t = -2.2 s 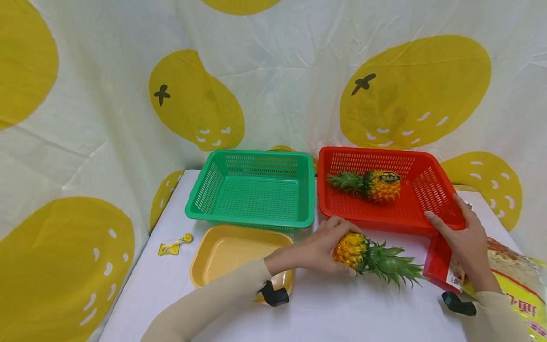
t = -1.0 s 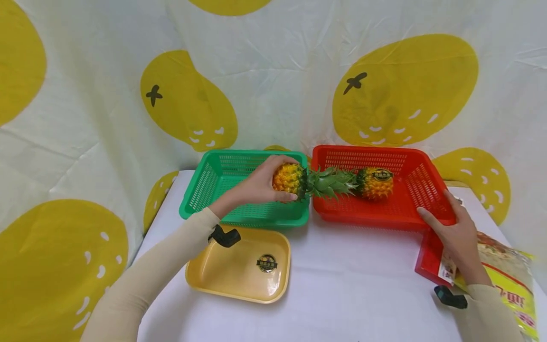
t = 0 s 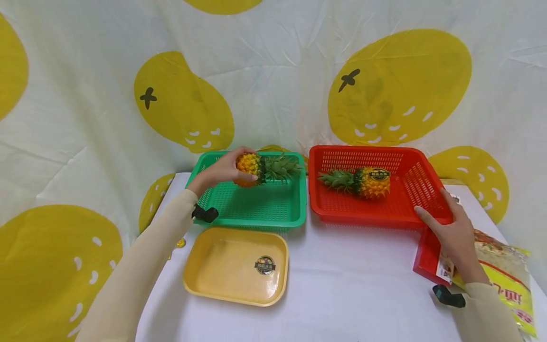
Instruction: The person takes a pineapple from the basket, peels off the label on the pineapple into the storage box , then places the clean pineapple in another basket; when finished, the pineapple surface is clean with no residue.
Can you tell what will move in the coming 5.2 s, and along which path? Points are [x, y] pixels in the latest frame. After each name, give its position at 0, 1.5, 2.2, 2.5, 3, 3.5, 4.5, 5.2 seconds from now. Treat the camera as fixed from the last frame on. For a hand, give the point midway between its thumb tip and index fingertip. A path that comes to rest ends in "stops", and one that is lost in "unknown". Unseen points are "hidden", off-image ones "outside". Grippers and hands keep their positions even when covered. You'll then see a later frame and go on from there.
small pineapple: [257, 168] [258, 179] stops
left hand: [261, 166] [260, 175] [259, 175] [259, 170] [265, 172] [281, 174] [326, 173] [359, 163]

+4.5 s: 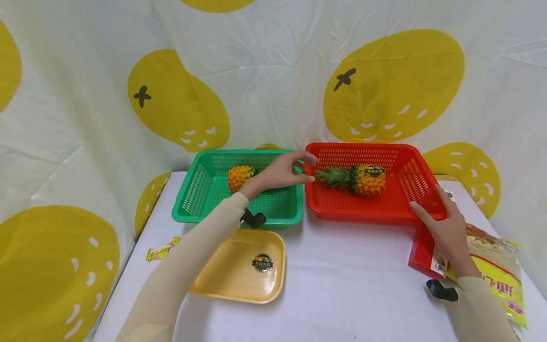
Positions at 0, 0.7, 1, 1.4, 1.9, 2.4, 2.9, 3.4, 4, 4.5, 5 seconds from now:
small pineapple: [359, 180] [359, 180] [359, 180] [359, 180] [359, 180] [360, 177] [360, 177] [363, 177] [369, 174] [368, 175] [362, 186]
black and gold label sticker: [374, 171] [374, 171] [374, 171] [374, 171] [374, 171] [373, 171] [374, 170] [375, 170] [384, 166] [386, 168] [383, 179]
left hand: [322, 171] [354, 160] [363, 159] [369, 167] [365, 171] [371, 174] [372, 175] [374, 175] [381, 173] [380, 175] [375, 187]

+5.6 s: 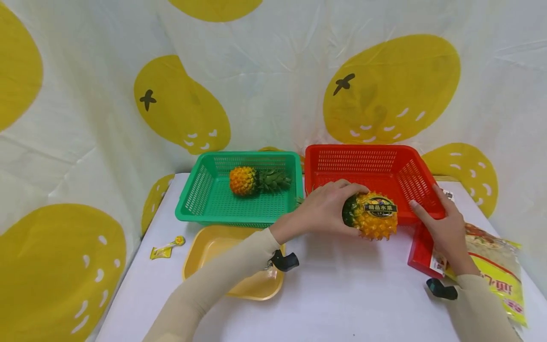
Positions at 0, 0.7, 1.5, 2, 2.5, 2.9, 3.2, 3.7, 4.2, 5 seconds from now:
small pineapple: [358, 214] [360, 246] [358, 266] [353, 268] [351, 269] [350, 270] [350, 268] stops
black and gold label sticker: [380, 207] [382, 243] [376, 261] [373, 263] [372, 266] [372, 268] [372, 266] stops
left hand: [373, 214] [373, 246] [369, 266] [366, 269] [364, 271] [365, 271] [365, 270] [364, 270] [363, 269] [361, 267]
right hand: [433, 196] [433, 198] [433, 197] [433, 197] [434, 197] [433, 198] [438, 200] [426, 210] [387, 235] [367, 256]

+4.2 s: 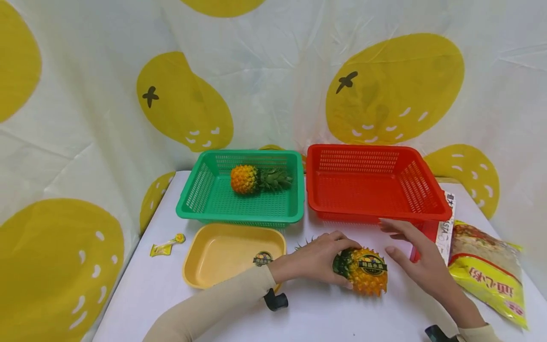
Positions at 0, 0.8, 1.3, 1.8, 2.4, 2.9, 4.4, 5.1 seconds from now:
black and gold label sticker: [372, 265] [370, 262] [371, 261] [373, 261] [374, 263] [373, 263] [319, 234] [286, 241]
left hand: [364, 269] [362, 266] [361, 266] [368, 255] [370, 260] [369, 261] [319, 230] [286, 237]
right hand: [389, 235] [368, 256] [364, 259] stops

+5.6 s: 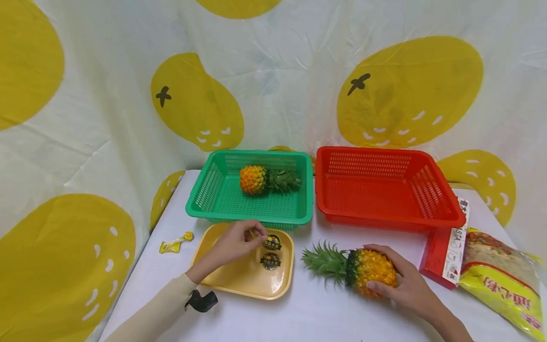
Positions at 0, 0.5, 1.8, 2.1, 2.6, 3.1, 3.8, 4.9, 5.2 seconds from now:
black and gold label sticker: [272, 242] [259, 245] [251, 252] stops
left hand: [272, 240] [258, 244] [249, 249] [248, 248] [263, 246] [299, 245] [329, 252] [367, 261] [371, 265]

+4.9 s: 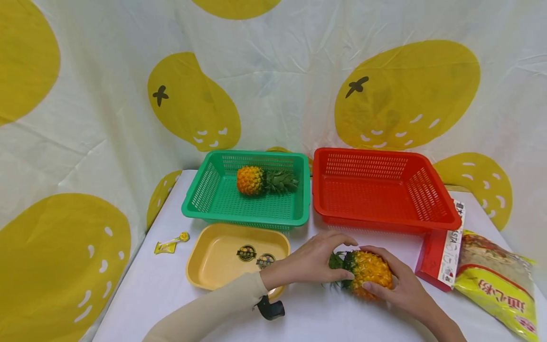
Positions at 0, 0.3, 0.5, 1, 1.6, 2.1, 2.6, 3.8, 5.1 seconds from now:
left hand: [363, 263] [367, 267] [367, 272] [373, 274] [376, 274] [372, 277] stops
right hand: [367, 265] [368, 266] [368, 265] [371, 261] [373, 256] [390, 246] [415, 229] [449, 208] [443, 209]

